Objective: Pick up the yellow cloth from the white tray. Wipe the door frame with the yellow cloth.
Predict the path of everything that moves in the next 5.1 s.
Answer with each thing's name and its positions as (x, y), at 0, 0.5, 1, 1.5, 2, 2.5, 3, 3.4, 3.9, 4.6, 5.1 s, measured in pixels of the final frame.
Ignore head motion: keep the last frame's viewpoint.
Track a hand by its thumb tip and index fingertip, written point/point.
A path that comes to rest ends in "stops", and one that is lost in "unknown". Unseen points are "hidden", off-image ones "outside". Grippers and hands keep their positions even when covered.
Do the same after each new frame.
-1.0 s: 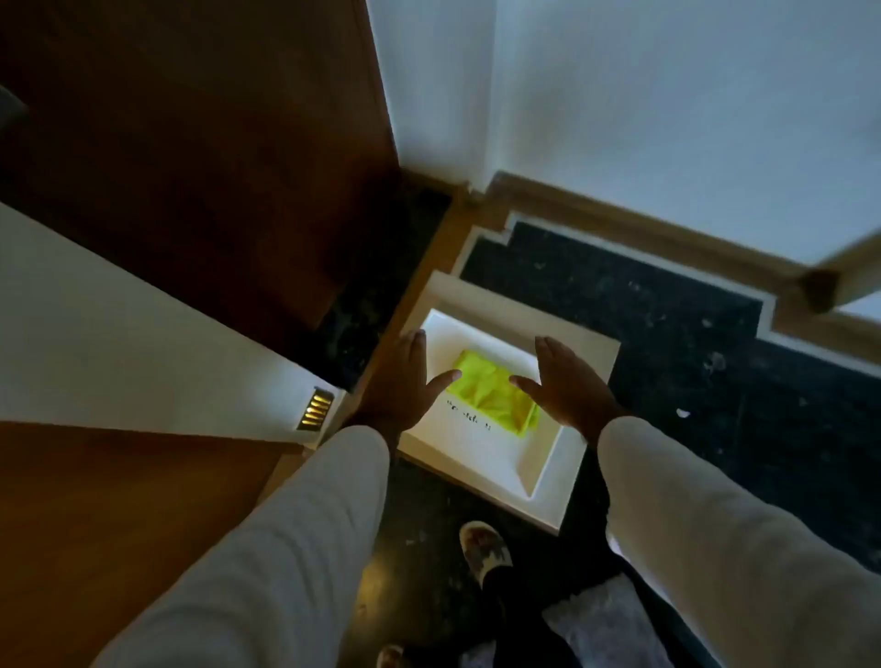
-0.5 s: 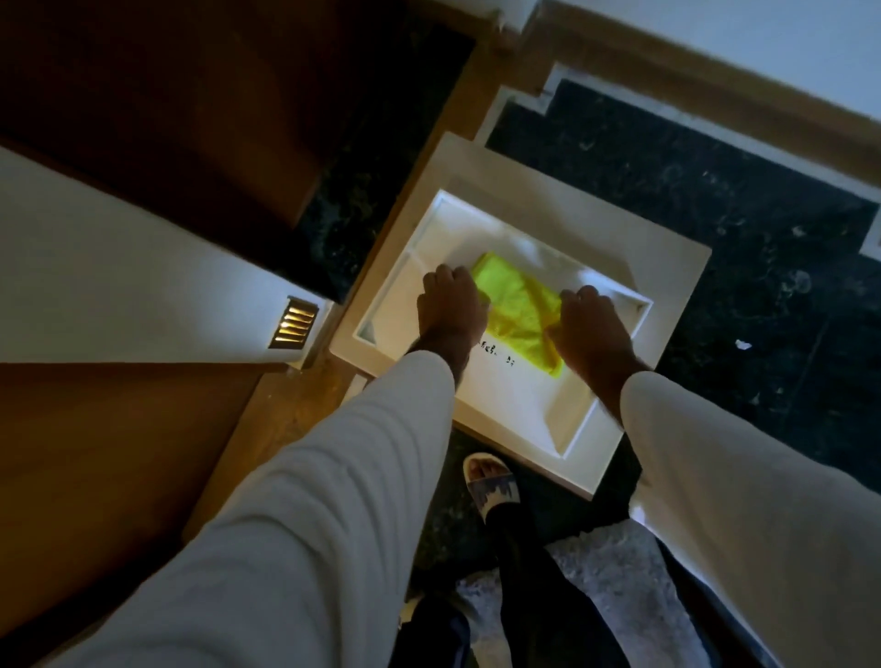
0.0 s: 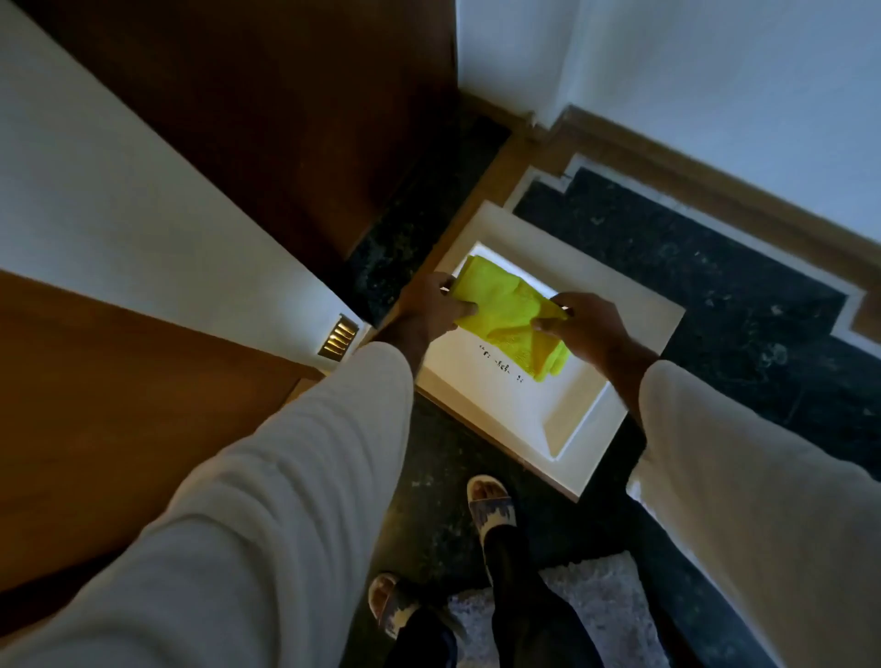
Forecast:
yellow cloth: (507, 317) outside hidden hidden hidden hidden hidden hidden hidden hidden hidden
left hand: (474, 312)/(456, 293) outside unknown
right hand: (532, 324)/(546, 316) outside unknown

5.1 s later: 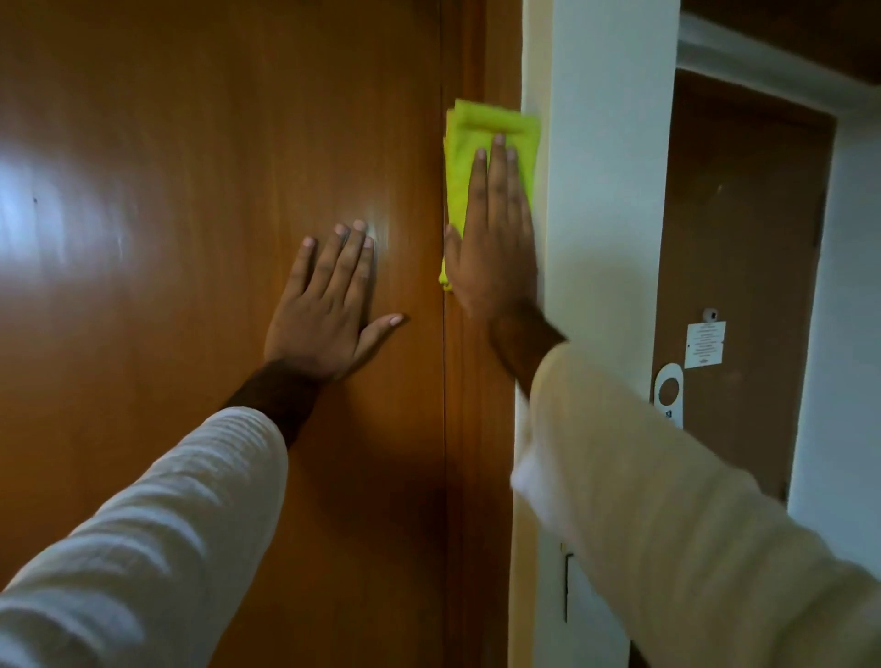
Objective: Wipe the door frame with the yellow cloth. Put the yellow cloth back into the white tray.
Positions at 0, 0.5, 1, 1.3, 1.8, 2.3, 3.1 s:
yellow cloth: (489, 197) (487, 344) (486, 353) (486, 348) (645, 391) outside outside
left hand: (397, 312)/(364, 235) (401, 300)/(364, 238) (469, 292)/(472, 317) (464, 309)/(473, 306) (631, 365)/(630, 346) (844, 584)/outside outside
right hand: (453, 222)/(489, 159) (438, 362)/(484, 306) (442, 375)/(484, 305) (509, 349)/(531, 298) (662, 378)/(654, 358) outside outside

